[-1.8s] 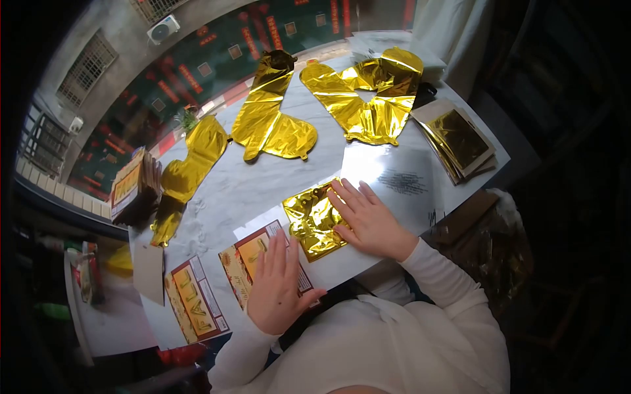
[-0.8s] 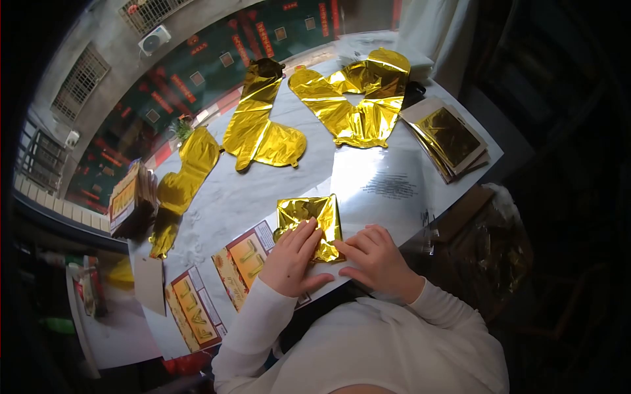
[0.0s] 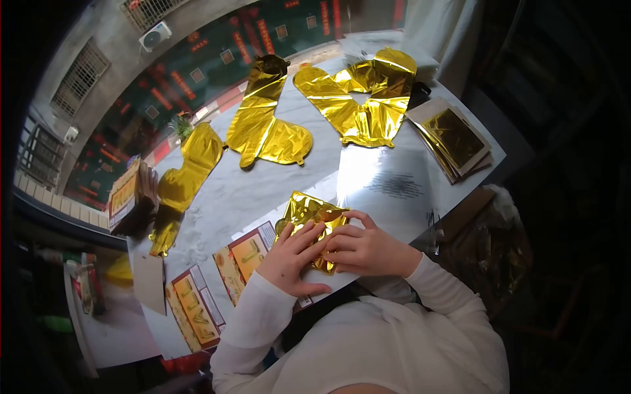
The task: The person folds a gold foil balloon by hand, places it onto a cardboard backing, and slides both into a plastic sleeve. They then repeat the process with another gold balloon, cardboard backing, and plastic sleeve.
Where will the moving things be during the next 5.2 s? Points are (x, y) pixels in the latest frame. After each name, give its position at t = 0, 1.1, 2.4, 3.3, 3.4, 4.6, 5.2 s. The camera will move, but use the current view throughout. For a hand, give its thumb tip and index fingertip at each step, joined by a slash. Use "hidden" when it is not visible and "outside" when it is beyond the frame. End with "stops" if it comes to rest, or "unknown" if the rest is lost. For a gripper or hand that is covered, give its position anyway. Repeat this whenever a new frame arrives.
folded gold foil balloon: (314, 227) (318, 249) (284, 272) (388, 214) (387, 214) (371, 220) (364, 224)
cardboard backing with printed FALL front: (246, 262) (246, 262) (246, 262) (238, 300) (260, 278) (287, 265) (287, 265)
left hand: (327, 289)/(331, 238) (319, 305)/(333, 266) (257, 278)/(254, 263) (258, 304)/(254, 311) (286, 270)/(282, 275) (200, 255)/(195, 266) (220, 298)/(209, 301)
right hand: (337, 270)/(327, 257) (348, 286)/(343, 265) (299, 243)/(288, 240) (416, 203)/(408, 195) (415, 204)/(405, 196) (396, 208)/(387, 199) (391, 208)/(382, 202)

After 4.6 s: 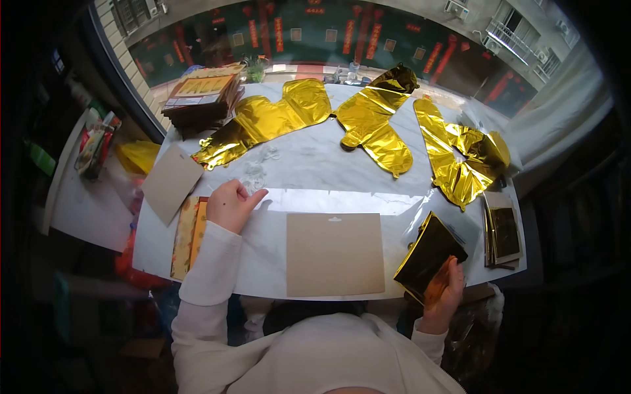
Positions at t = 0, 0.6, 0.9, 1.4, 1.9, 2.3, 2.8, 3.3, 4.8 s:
folded gold foil balloon: (430, 258) (425, 258) (427, 260) (332, 256) (332, 255) (334, 254) (339, 252) (335, 251) (322, 261)
cardboard backing with printed FALL front: (335, 254) (335, 254) (335, 254) (335, 254) (335, 254) (335, 254) (335, 254) (335, 250) (321, 260)
small white ribbon bundle: hidden (278, 251) (333, 252) hidden hidden hidden hidden hidden hidden
left hand: (254, 194)/(240, 200) (276, 252)/(263, 248) (325, 262)/(324, 256) (304, 256)/(302, 221) (323, 261)/(314, 225) (326, 260)/(318, 222) (329, 261)/(325, 224) (330, 260)/(329, 224) (314, 305)/(318, 259)
right hand: (455, 260)/(451, 249) (453, 259)/(448, 250) (454, 262)/(451, 254) (356, 237)/(347, 229) (358, 238)/(365, 222) (358, 236)/(359, 226) (367, 236)/(367, 226) (339, 250)/(347, 216) (324, 260)/(338, 227)

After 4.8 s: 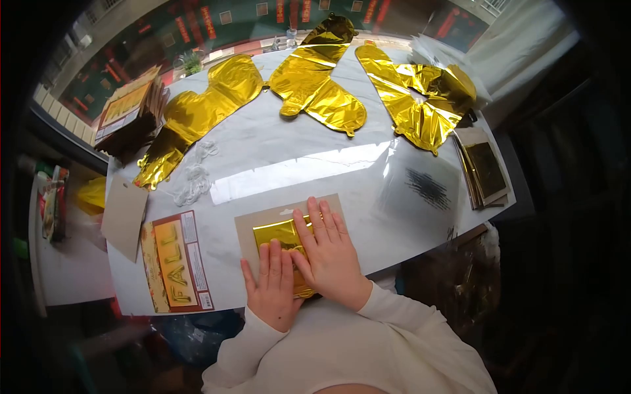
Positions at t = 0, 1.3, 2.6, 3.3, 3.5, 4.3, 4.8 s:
folded gold foil balloon: (292, 251) (313, 304) (336, 301) (325, 290) (324, 290) (326, 286) (327, 284)
cardboard backing with printed FALL front: (292, 248) (313, 298) (338, 295) (328, 286) (327, 286) (330, 281) (332, 276)
clear plastic sleeve with warning text: (418, 193) (333, 199) (343, 199) (350, 200) (350, 200) (348, 200) (353, 204)
left hand: (300, 297)/(286, 251) (290, 313)/(300, 295) (309, 318)/(330, 295) (303, 310)/(317, 283) (302, 310)/(316, 282) (305, 304)/(316, 280) (311, 304)/(314, 278)
right hand: (293, 250)/(297, 211) (336, 241)/(330, 214) (342, 231)/(334, 217) (359, 249)/(352, 227) (360, 246)/(351, 228) (370, 246)/(362, 239) (377, 258)/(378, 253)

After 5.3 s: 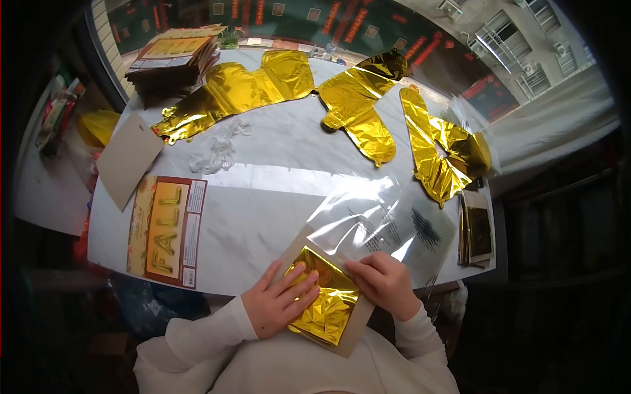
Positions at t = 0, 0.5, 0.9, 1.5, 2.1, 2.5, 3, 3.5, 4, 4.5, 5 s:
folded gold foil balloon: (321, 297) (327, 292) (331, 283) (329, 278) (338, 261) (356, 240) (352, 238) (352, 236) (341, 242) stops
cardboard backing with printed FALL front: (324, 292) (330, 287) (334, 278) (333, 274) (344, 258) (358, 236) (354, 235) (354, 233) (343, 237) stops
clear plastic sleeve with warning text: (361, 230) (362, 231) (365, 226) (361, 228) (365, 228) (361, 233) (355, 232) (354, 233) (343, 237) stops
left hand: (299, 311)/(314, 288) (302, 302)/(323, 284) (304, 295)/(329, 272) (307, 316)/(329, 312) (333, 305)/(341, 298) (342, 288)/(353, 277) (321, 304)/(332, 278) (319, 305)/(332, 277) (319, 312)/(326, 282) (316, 309)/(325, 284) (312, 310)/(324, 285)
right hand: (358, 275)/(349, 263) (360, 276)/(352, 266) (365, 272)/(359, 259) (362, 258)/(355, 227) (353, 267)/(341, 237) (351, 283)/(332, 252) (344, 278)/(335, 258) (336, 270)/(335, 259) (380, 230)/(381, 206) (376, 205)/(378, 207) (352, 185)/(351, 197)

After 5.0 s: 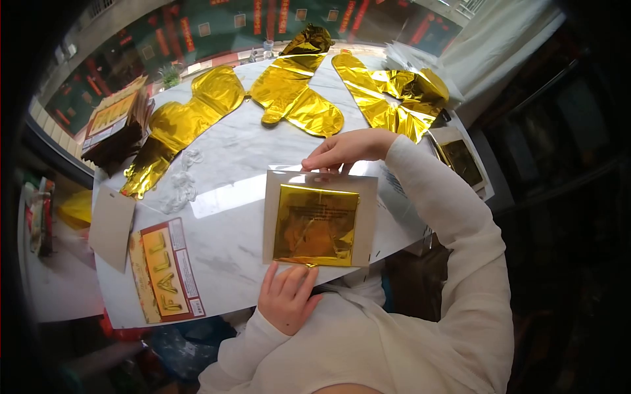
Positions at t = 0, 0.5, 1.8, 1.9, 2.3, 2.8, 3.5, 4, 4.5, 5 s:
folded gold foil balloon: (315, 226) (313, 226) (300, 220) (300, 221) (301, 219) (284, 237) (266, 248) (268, 245) (275, 240) (276, 231)
cardboard backing with printed FALL front: (319, 220) (315, 220) (300, 217) (301, 218) (302, 214) (282, 232) (263, 243) (264, 242) (273, 236) (275, 225)
clear plastic sleeve with warning text: (319, 220) (315, 220) (300, 219) (300, 220) (302, 216) (282, 233) (264, 245) (264, 244) (275, 238) (278, 229)
left hand: (316, 298)/(314, 271) (316, 299)/(315, 270) (304, 294)/(311, 273) (303, 297)/(312, 278) (282, 269)/(276, 229) (276, 289)/(262, 247) (283, 282)/(269, 244) (282, 283)/(276, 254) (281, 279)/(279, 268) (274, 274)/(272, 271)
right hand: (304, 168)/(311, 179) (285, 173)/(290, 177) (327, 261)/(334, 258) (336, 255)/(342, 250) (324, 262)/(319, 222) (322, 256)/(310, 213) (163, 186)/(166, 186) (169, 184)/(171, 184) (218, 226)/(202, 215) (355, 258)/(353, 253)

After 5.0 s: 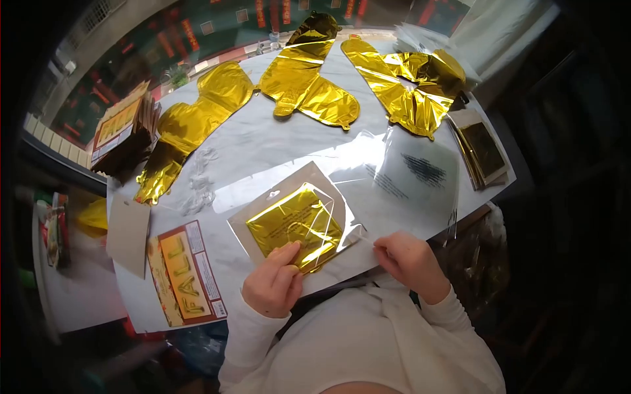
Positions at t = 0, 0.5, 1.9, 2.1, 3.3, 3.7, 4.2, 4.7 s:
folded gold foil balloon: (296, 229) (300, 234) (300, 230) (300, 230) (298, 232) (298, 231) (298, 236) (285, 255)
cardboard backing with printed FALL front: (295, 223) (297, 226) (299, 224) (299, 224) (298, 226) (297, 226) (297, 231) (284, 249)
clear plastic sleeve with warning text: (298, 227) (300, 229) (303, 228) (303, 229) (301, 230) (301, 230) (300, 234) (285, 251)
left hand: (296, 273)/(294, 270) (309, 281)/(308, 245) (306, 282)/(313, 251) (306, 282)/(312, 251) (307, 281)/(312, 251) (306, 282)/(311, 252) (300, 296)/(308, 270) (286, 325)/(280, 306)
right hand: (378, 253)/(377, 247) (357, 243)/(360, 237) (378, 253)/(381, 247) (377, 252)/(379, 245) (377, 250)/(375, 244) (412, 301)/(411, 299) (392, 281)/(397, 265) (348, 308)/(333, 279)

